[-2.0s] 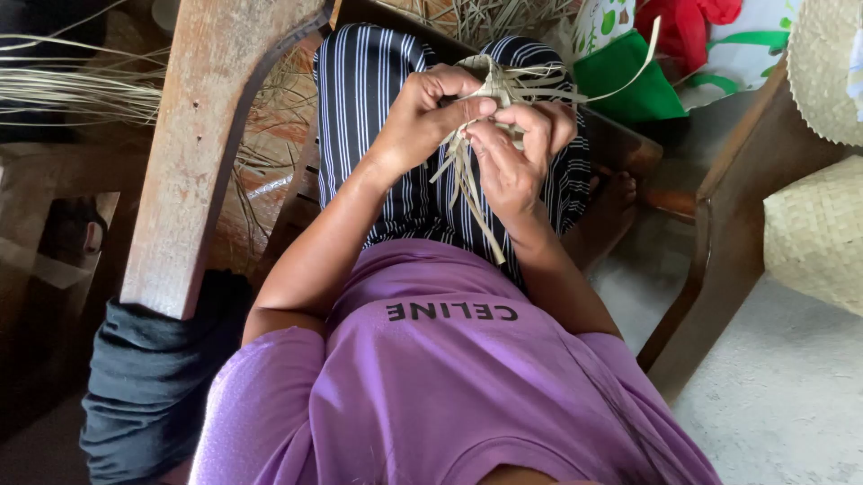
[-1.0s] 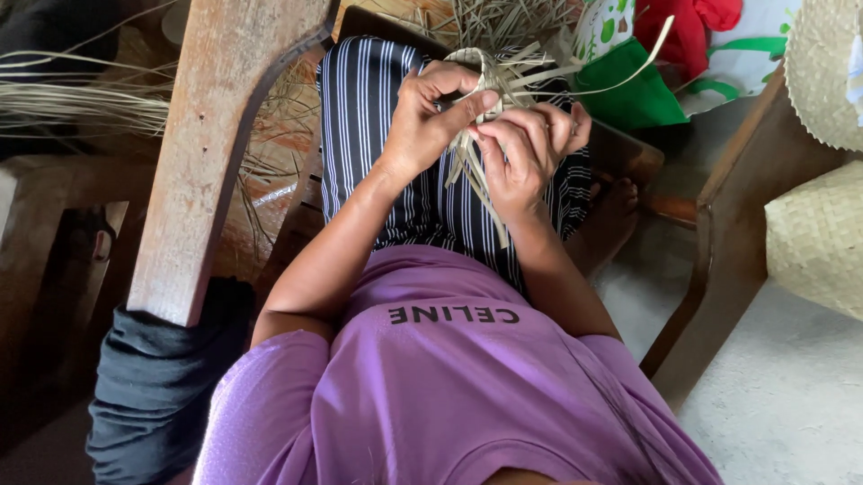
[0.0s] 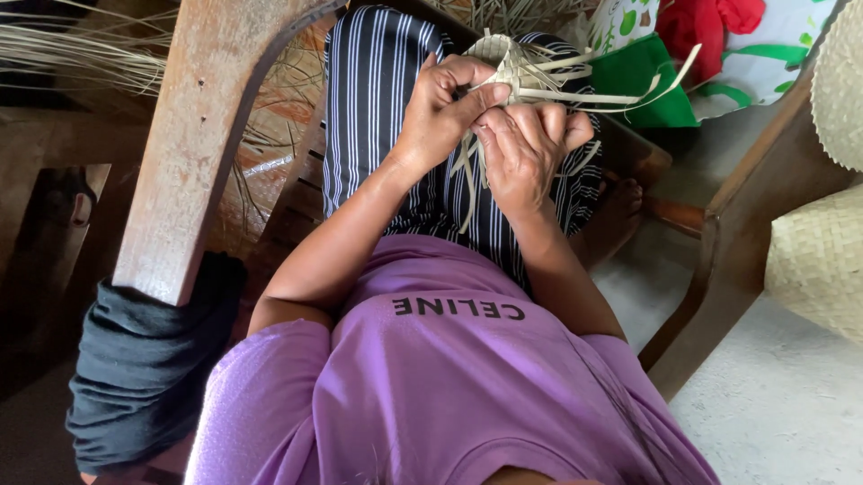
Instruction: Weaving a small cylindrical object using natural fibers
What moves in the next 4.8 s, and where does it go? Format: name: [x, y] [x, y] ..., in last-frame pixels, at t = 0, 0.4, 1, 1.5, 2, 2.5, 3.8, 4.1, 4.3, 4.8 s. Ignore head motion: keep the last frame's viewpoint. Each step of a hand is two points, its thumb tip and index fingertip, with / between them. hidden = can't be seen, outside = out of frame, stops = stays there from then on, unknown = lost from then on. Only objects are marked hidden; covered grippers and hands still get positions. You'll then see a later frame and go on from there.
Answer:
small woven straw cylinder with loose strands: [503, 74] [508, 72] [518, 74] [527, 73] [523, 68] [521, 71] [559, 96] [459, 60] [424, 68] [335, 113]
left hand: [503, 88]/[503, 94] [507, 79]/[500, 95] [509, 38]/[526, 67] [530, 96]/[538, 88] [515, 76]/[524, 69] [528, 72]/[502, 98] [564, 126]/[545, 126] outside outside [243, 10]/[292, 26]
right hand: [482, 122]/[482, 124] [477, 119]/[479, 123] [488, 118]/[491, 113] [499, 127]/[498, 117] [495, 113]/[489, 109] [494, 125]/[493, 123] [604, 187]/[604, 188] [585, 234]/[591, 209] [581, 246]/[587, 231] [597, 240]/[598, 223]

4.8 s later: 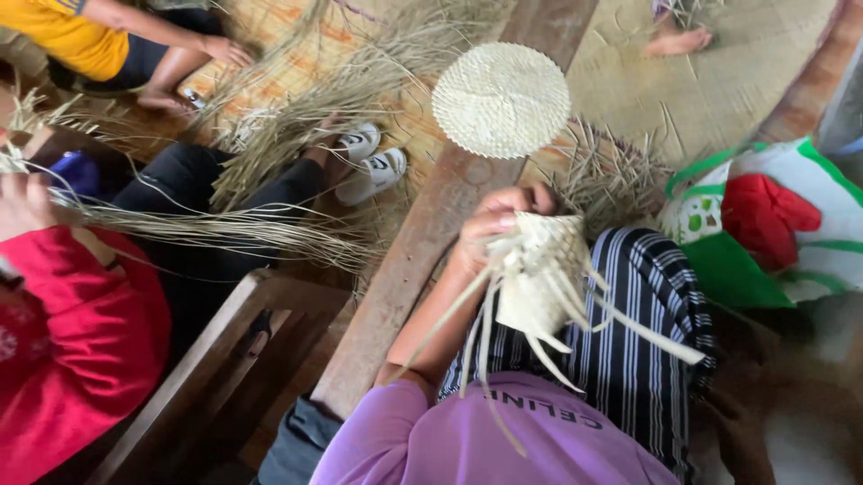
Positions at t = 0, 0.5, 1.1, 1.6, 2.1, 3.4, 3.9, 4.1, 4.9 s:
small woven straw cylinder with loose strands: [542, 269] [565, 236] [591, 194] [645, 133] [648, 210] [643, 226] [649, 234] [639, 238] [622, 233]
left hand: [511, 225]/[521, 230] [529, 201]/[533, 207] [582, 193]/[589, 196] [594, 116]/[595, 127] [641, 213]/[653, 210] [631, 233]/[636, 241] [646, 247]/[643, 255] [639, 253]/[642, 259] [621, 241]/[625, 246]
right hand: [703, 405]/[700, 387] [720, 344]/[725, 336] [795, 204]/[809, 196] [787, 257]/[794, 252] [665, 234]/[666, 225] [629, 262]/[618, 254] [659, 259]/[663, 252] [650, 260]/[654, 254] [619, 253]/[634, 251]

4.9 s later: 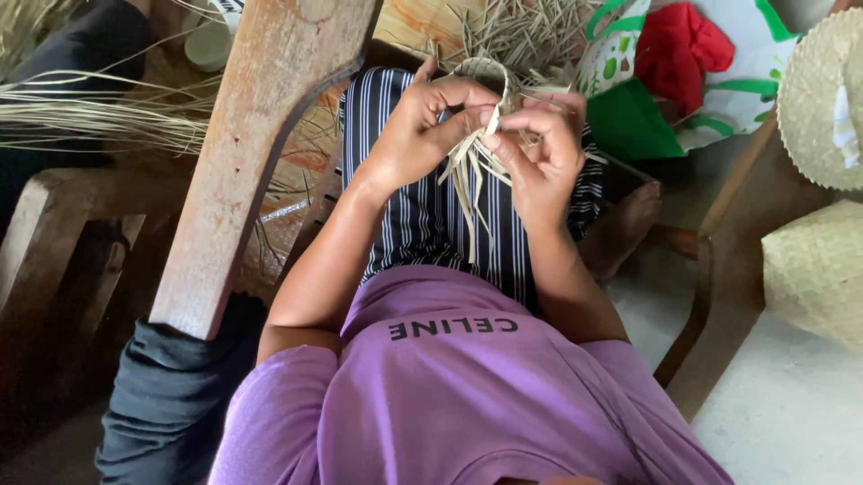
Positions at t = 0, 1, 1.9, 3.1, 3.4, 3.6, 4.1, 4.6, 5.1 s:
small woven straw cylinder with loose strands: [494, 100] [527, 103] [522, 110] [522, 83] [525, 80] [522, 77] [521, 79] [530, 66] [527, 69]
left hand: [492, 113]/[499, 119] [519, 127]/[531, 113] [518, 136]/[514, 135] [523, 111]/[522, 112] [528, 108]/[523, 103] [524, 103]/[521, 105] [521, 95]/[514, 110] [524, 98]/[521, 83] [525, 76]/[513, 91]
right hand: [490, 131]/[509, 125] [532, 128]/[543, 124] [529, 137]/[533, 130] [513, 142]/[511, 137] [510, 136]/[510, 131] [510, 134]/[505, 125] [497, 135]/[491, 124] [507, 132]/[504, 123] [500, 125]/[490, 112]

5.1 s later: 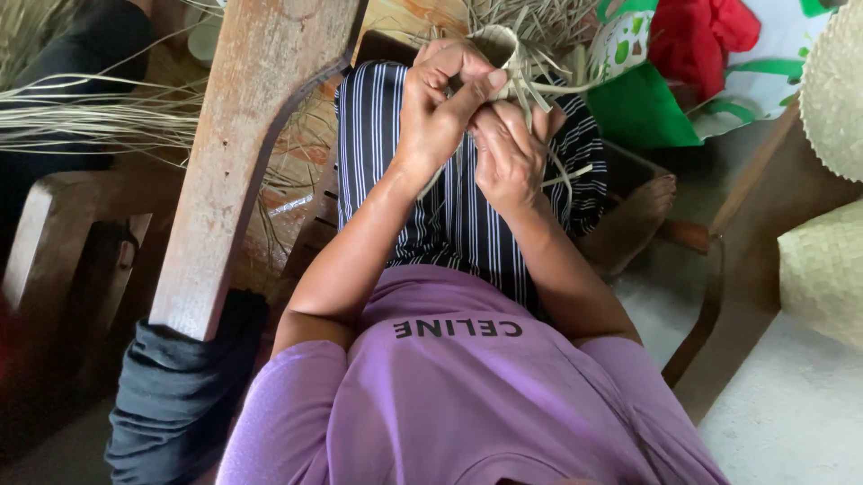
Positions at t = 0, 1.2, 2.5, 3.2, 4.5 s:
small woven straw cylinder with loose strands: [507, 67] [509, 68] [509, 81] [503, 89] [487, 93]
left hand: [504, 76]/[492, 92] [506, 91]/[501, 92] [499, 87]/[498, 83] [495, 102]/[507, 98] [484, 109]/[481, 119]
right hand: [482, 127]/[473, 113] [479, 128]/[472, 120] [668, 173]/[670, 173] [501, 122]/[503, 105] [484, 149]/[475, 129]

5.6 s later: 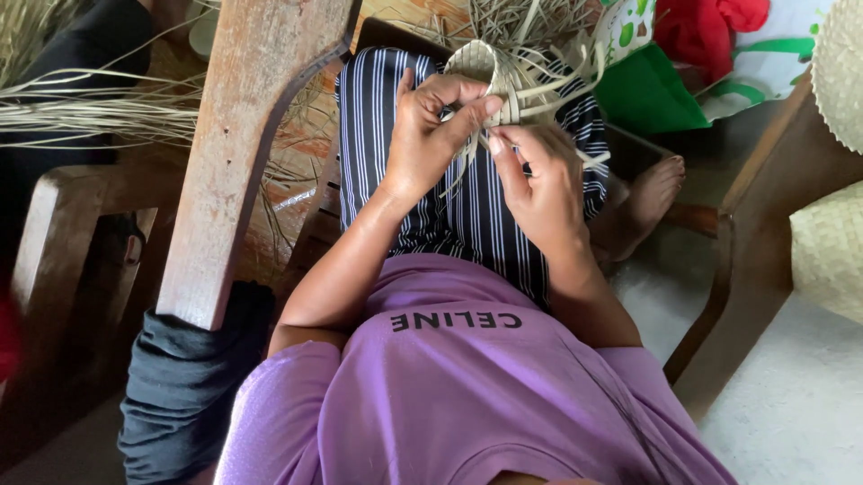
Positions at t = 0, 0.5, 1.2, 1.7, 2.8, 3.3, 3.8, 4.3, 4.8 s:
small woven straw cylinder with loose strands: [496, 84] [504, 85] [510, 62] [489, 76] [493, 87] [486, 96] [477, 102] [485, 102] [490, 97]
left hand: [496, 106]/[495, 107] [498, 110]/[500, 106] [500, 84]/[501, 79] [491, 100]/[491, 91] [487, 92]/[481, 103] [483, 119]/[473, 106] [492, 116]/[471, 118] [489, 123]/[480, 123] [482, 112]/[478, 113]
right hand: [495, 140]/[493, 137] [493, 134]/[494, 150] [487, 115]/[485, 120] [477, 134]/[479, 145] [463, 143]/[478, 159] [525, 91]/[513, 68] [502, 105]/[516, 115] [526, 104]/[529, 111] [477, 159]/[477, 143]

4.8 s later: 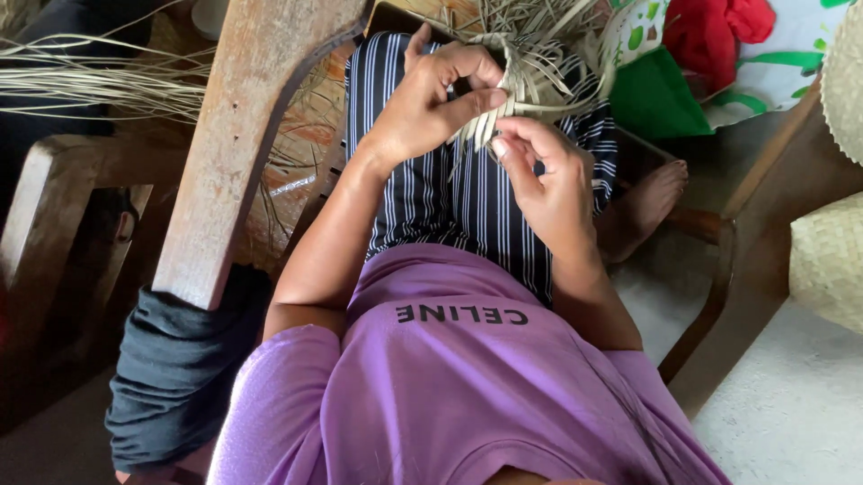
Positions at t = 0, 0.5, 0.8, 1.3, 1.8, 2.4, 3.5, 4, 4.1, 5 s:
left hand: [505, 97]/[501, 98] [502, 123]/[497, 116] [508, 101]/[501, 109] [506, 94]/[492, 107] [506, 99]/[492, 120] [507, 104]/[505, 108] [502, 93]/[500, 104] [511, 95]/[513, 91] [503, 85]/[504, 104] [499, 115]/[508, 88]
right hand: [499, 144]/[498, 128] [491, 141]/[496, 146] [499, 128]/[494, 138] [497, 128]/[494, 145] [510, 124]/[512, 152] [511, 141]/[511, 149] [498, 136]/[500, 150] [504, 134]/[503, 142] [498, 135]/[499, 148] [499, 140]/[503, 150]

